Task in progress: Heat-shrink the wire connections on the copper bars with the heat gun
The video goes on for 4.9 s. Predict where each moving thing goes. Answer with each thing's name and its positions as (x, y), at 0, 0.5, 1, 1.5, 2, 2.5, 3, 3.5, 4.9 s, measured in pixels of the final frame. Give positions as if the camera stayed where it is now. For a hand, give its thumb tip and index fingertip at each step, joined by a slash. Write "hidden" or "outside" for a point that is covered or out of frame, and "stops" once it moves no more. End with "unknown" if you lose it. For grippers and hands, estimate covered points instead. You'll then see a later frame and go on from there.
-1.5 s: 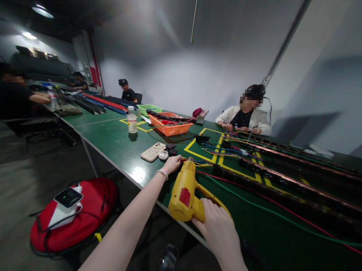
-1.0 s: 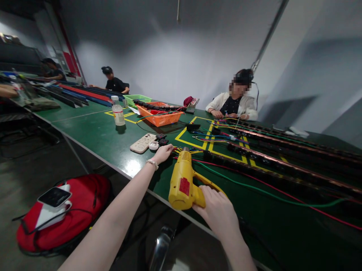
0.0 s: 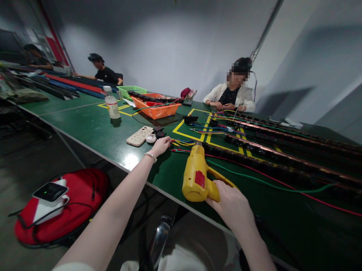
yellow heat gun: (197, 176) (174, 174) (173, 174) (190, 177) (201, 175) (194, 177) (176, 174) (175, 175) (192, 177)
right hand: (207, 196)/(213, 187) (184, 194)/(190, 185) (183, 193)/(190, 183) (200, 194)/(206, 186) (210, 192)/(217, 186) (204, 196)/(211, 190) (185, 194)/(193, 186) (184, 194)/(191, 184) (202, 195)/(209, 188)

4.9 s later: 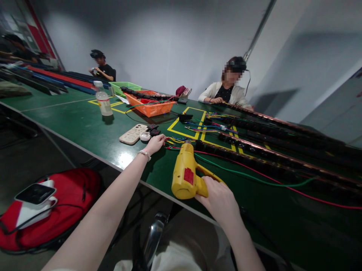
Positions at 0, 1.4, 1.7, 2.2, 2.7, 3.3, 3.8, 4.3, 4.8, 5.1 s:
yellow heat gun: (186, 174) (189, 173) (196, 173) (189, 174) (169, 171) (178, 174) (193, 173) (193, 173) (174, 172) (171, 171)
right hand: (196, 192)/(202, 185) (200, 191)/(205, 183) (206, 192)/(212, 183) (198, 192)/(204, 186) (178, 190)/(186, 183) (188, 192)/(193, 182) (202, 191)/(209, 182) (202, 191)/(208, 182) (184, 191)/(190, 182) (181, 190)/(187, 181)

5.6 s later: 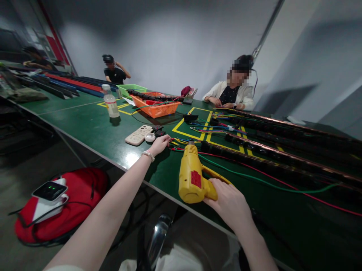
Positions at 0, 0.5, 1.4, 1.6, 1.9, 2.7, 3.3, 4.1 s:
yellow heat gun: (192, 176) (202, 176) (175, 173) (177, 175) (187, 175) (196, 174) (172, 173) (190, 175)
colored wire leads of a copper bar: (180, 143) (182, 143) (189, 143) (188, 143) (181, 143) (183, 143) (185, 141) (181, 143)
right hand: (203, 193)/(209, 184) (212, 193)/(219, 187) (184, 193)/(191, 181) (187, 195)/(194, 182) (197, 195)/(204, 183) (206, 193)/(212, 185) (182, 193)/(189, 183) (202, 194)/(208, 186)

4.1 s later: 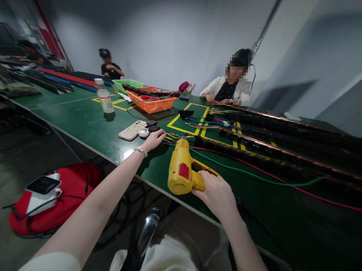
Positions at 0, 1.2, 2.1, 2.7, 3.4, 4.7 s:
yellow heat gun: (182, 169) (183, 173) (182, 171) (169, 164) (173, 164) (173, 162)
colored wire leads of a copper bar: (175, 138) (179, 138) (182, 138) (184, 138) (184, 137) (180, 134)
left hand: (166, 134)/(166, 137) (173, 145)/(173, 145) (173, 137)/(173, 137) (171, 132)/(173, 133) stops
right hand: (192, 187)/(198, 179) (193, 192)/(200, 185) (191, 191)/(196, 181) (179, 180)/(184, 173) (183, 184)/(192, 174) (179, 183)/(192, 180)

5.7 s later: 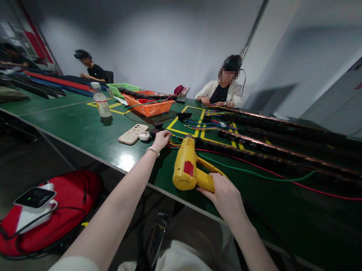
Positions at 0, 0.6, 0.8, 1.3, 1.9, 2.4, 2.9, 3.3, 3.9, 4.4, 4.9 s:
yellow heat gun: (187, 166) (188, 166) (187, 166) (173, 166) (189, 167) (193, 167) (174, 165) (171, 164) (189, 168) (190, 168) (170, 162)
right hand: (198, 188)/(208, 179) (201, 162)/(200, 161) (197, 163)/(195, 163) (184, 162)/(183, 161) (201, 164)/(199, 164) (203, 165)/(202, 165) (185, 162)/(185, 161) (182, 161)/(184, 161) (201, 165)/(198, 164) (199, 165)/(202, 164) (184, 160)/(185, 158)

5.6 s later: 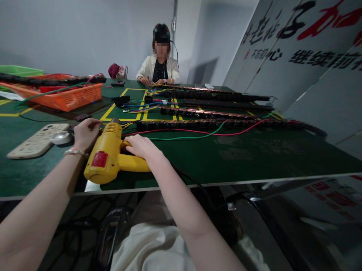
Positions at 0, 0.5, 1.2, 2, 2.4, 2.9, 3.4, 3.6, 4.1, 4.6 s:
yellow heat gun: (106, 154) (125, 154) (125, 156) (110, 160) (128, 155) (143, 153) (117, 158) (114, 158) (114, 158) (132, 155)
colored wire leads of a copper bar: (124, 126) (111, 129) (115, 127) (122, 125) (114, 127) (119, 126) (125, 124) (123, 124) (123, 125) (115, 128)
right hand: (126, 149)/(125, 145) (141, 148)/(139, 147) (138, 149)/(137, 148) (124, 151)/(125, 149) (139, 147)/(138, 147) (151, 145)/(148, 146) (129, 149)/(129, 149) (126, 149)/(128, 148) (126, 149)/(127, 148) (141, 147)/(140, 148)

